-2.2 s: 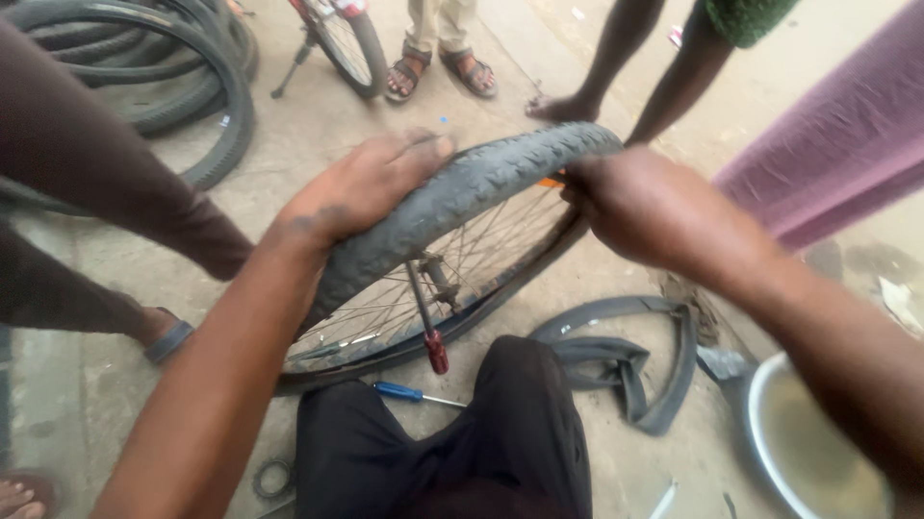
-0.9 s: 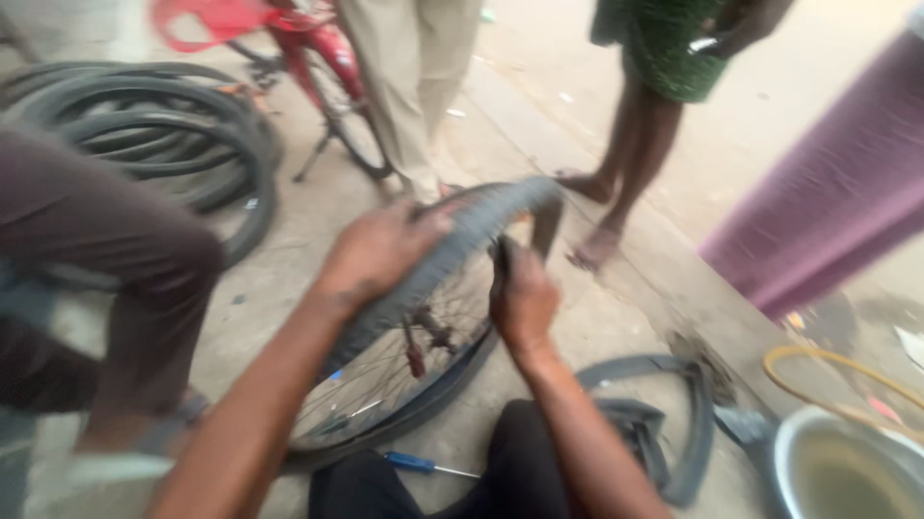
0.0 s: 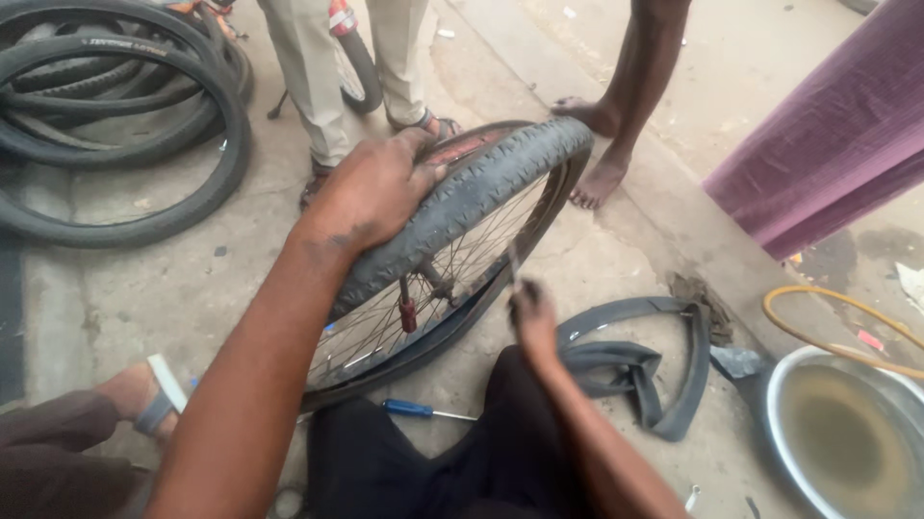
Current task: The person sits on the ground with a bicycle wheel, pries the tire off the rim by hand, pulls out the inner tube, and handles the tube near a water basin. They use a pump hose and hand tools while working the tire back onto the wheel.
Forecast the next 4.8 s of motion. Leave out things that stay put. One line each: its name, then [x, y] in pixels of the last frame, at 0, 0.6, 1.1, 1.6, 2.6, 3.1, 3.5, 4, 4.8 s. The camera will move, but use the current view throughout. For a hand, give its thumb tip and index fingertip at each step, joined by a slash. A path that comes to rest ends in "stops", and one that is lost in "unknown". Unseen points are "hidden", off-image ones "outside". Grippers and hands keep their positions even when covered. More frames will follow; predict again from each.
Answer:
black knobby bicycle tire: [440, 245] [430, 253] [461, 261] [463, 266] [462, 288] [455, 291] [452, 265] [454, 257] [476, 287]
spoked wheel rim with orange reflector: [436, 281] [433, 279] [451, 295] [448, 279] [447, 302] [441, 277] [440, 287] [446, 286] [468, 273]
black-handled flat screwdriver: [517, 281] [535, 199] [559, 198] [586, 197] [618, 209] [572, 226] [562, 234] [574, 198] [631, 266]
red-handled screwdriver: [406, 303] [406, 302] [416, 325] [415, 335] [413, 355] [435, 328] [449, 310] [410, 331] hidden
left hand: [439, 170]/[428, 135] [440, 168]/[429, 137] [467, 203]/[466, 180] [457, 231]/[447, 200] [536, 171]/[517, 192] [508, 171]/[481, 179] [509, 141]/[493, 154] [518, 146]/[496, 159] [531, 185]/[529, 177]
right hand: [515, 286]/[514, 279] [533, 193]/[536, 179] [601, 182]/[603, 190] [598, 213]/[595, 209] [611, 227]/[614, 221] [546, 230]/[555, 228] [566, 238]/[566, 221] [566, 204]/[570, 202] [639, 269]/[633, 256]

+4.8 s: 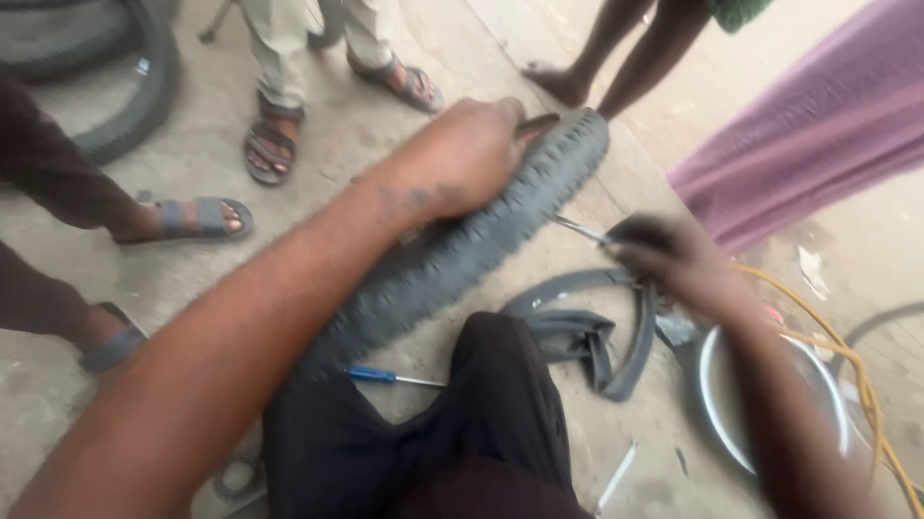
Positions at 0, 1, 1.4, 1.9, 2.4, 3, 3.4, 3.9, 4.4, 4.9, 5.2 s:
black knobby bicycle tire: [448, 252] [385, 168] [400, 137] [376, 191] [391, 179] [424, 211] [428, 229] [437, 236] [456, 298] [433, 273] [421, 246]
spoked wheel rim with orange reflector: [440, 238] [363, 209] [394, 170] [369, 229] [372, 226] [411, 242] [407, 230] [408, 224] [437, 276] [419, 259] [404, 226]
black-handled flat screwdriver: [599, 238] [878, 206] outside outside [921, 206] [536, 204] [532, 201] [579, 173] [571, 164] [564, 156] [541, 160]
red-handled screwdriver: hidden hidden hidden [335, 257] [347, 270] [362, 287] hidden hidden hidden hidden hidden
left hand: [513, 149]/[508, 141] [380, 74]/[387, 63] [385, 72]/[389, 63] [391, 82]/[393, 75] [409, 91]/[400, 89] [442, 114]/[427, 116] [461, 129]/[452, 129] [514, 132]/[469, 133] [510, 205]/[468, 205] [498, 157]/[450, 166] [468, 131]/[418, 137]
right hand: [607, 241]/[600, 228] [868, 231]/[859, 189] [893, 180]/[897, 119] outside outside/[897, 196] [532, 215]/[532, 220] [522, 192]/[523, 185] [572, 184]/[573, 177] [565, 190]/[580, 183] [588, 183]/[583, 179] [460, 178]/[470, 160]

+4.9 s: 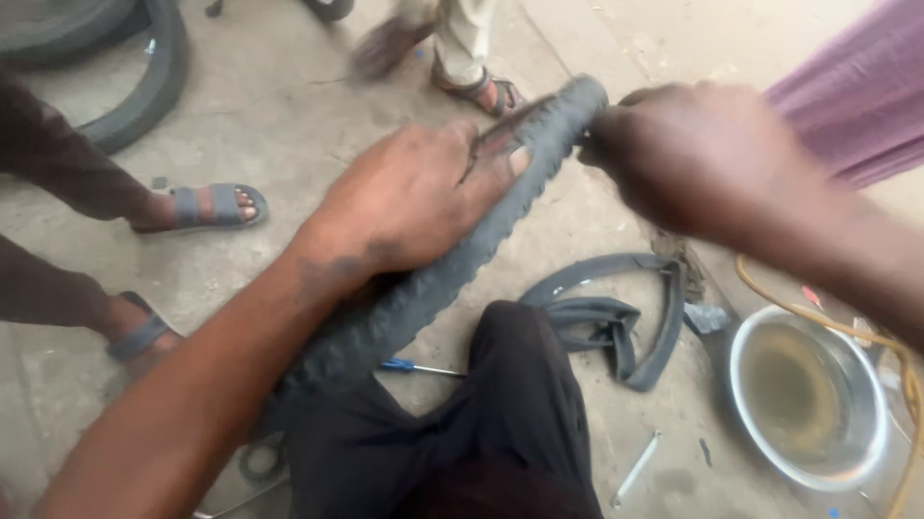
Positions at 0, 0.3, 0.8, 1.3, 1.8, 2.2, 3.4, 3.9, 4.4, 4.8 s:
black knobby bicycle tire: [448, 267] [435, 236] [427, 193] [416, 194] [461, 296] [445, 246] [377, 190] [399, 188] [372, 187] [381, 189]
spoked wheel rim with orange reflector: [433, 252] [418, 216] [402, 187] [401, 211] [438, 283] [428, 238] [360, 227] [378, 223] [356, 225] [370, 239]
black-handled flat screwdriver: [589, 137] [564, 140] [530, 144] [534, 121] [552, 123] [568, 125] hidden hidden [475, 149] [477, 161]
red-handled screwdriver: hidden hidden hidden hidden hidden hidden [337, 262] [343, 262] [313, 262] [326, 267]
left hand: [517, 144]/[466, 151] [485, 114]/[432, 118] [463, 64]/[431, 91] [474, 84]/[443, 105] [499, 170]/[482, 178] [493, 154]/[473, 160] [400, 120]/[376, 86] [395, 113]/[367, 108] [412, 56]/[372, 74] [447, 73]/[405, 95]
right hand: [615, 167]/[609, 162] [477, 159]/[488, 140] [531, 148]/[536, 148] [529, 131]/[539, 133] [584, 143]/[606, 143] [568, 141]/[566, 137] [392, 180]/[392, 156] [397, 214]/[392, 215] [476, 160]/[481, 162] [473, 164]/[471, 164]

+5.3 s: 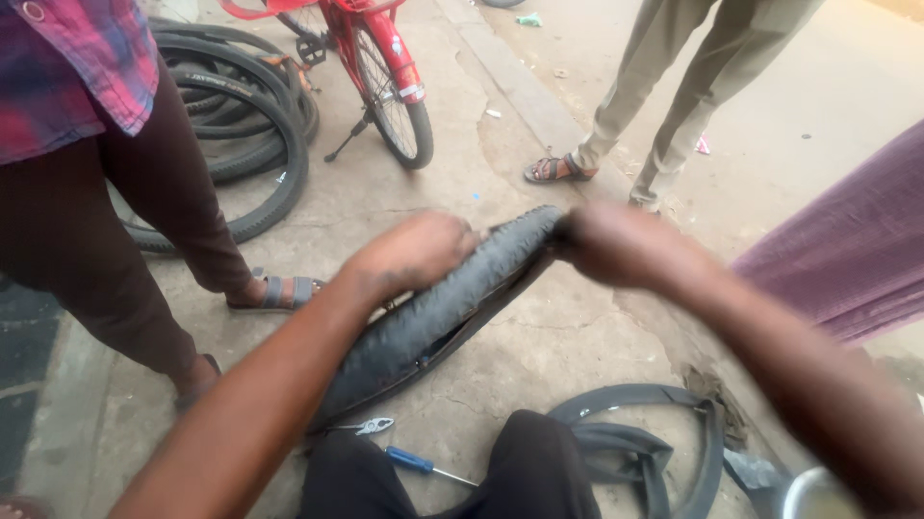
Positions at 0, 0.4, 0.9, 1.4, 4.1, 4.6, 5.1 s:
black knobby bicycle tire: [433, 310] [391, 301] [378, 303] [382, 308] [508, 354] [540, 325] [496, 204]
spoked wheel rim with orange reflector: [419, 317] [400, 322] [374, 337] [368, 345] hidden [210, 389] [159, 439]
black-handled flat screwdriver: [498, 254] [477, 227] [483, 244] [488, 258] [545, 315] stops
red-handled screwdriver: [368, 364] [368, 372] [254, 432] [250, 423] hidden [328, 433] [328, 433]
left hand: [477, 228]/[450, 249] [416, 217]/[392, 236] [382, 231]/[355, 229] [386, 223]/[351, 230] unknown
right hand: [550, 244]/[556, 253] [478, 227]/[484, 223] [466, 244]/[459, 231] [482, 260]/[479, 260] [643, 302]/[652, 287] [695, 316]/[701, 302] [619, 172]/[625, 164]

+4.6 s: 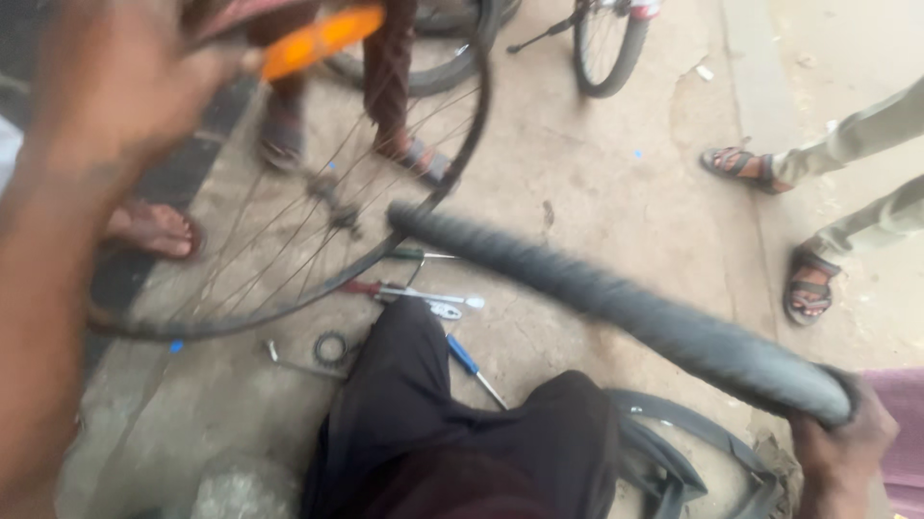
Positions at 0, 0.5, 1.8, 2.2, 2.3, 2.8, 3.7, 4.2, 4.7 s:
black knobby bicycle tire: [621, 310] [653, 169] hidden hidden hidden hidden hidden hidden hidden
spoked wheel rim with orange reflector: [335, 202] [282, 222] hidden hidden hidden [292, 214] [291, 214] [419, 194] [505, 180]
gray rubber inner tube: [679, 454] [679, 454] [631, 480] [623, 481] [626, 480] [659, 425] [465, 84] stops
left hand: [231, 65]/[196, 7] [191, 138]/[152, 93] unknown
right hand: [797, 388]/[813, 379] [822, 196]/[834, 191] outside [620, 475]/outside [627, 473]/outside [728, 355]/[778, 398] [469, 348]/[465, 323] [564, 326]/[576, 300] [673, 200]/[679, 209]

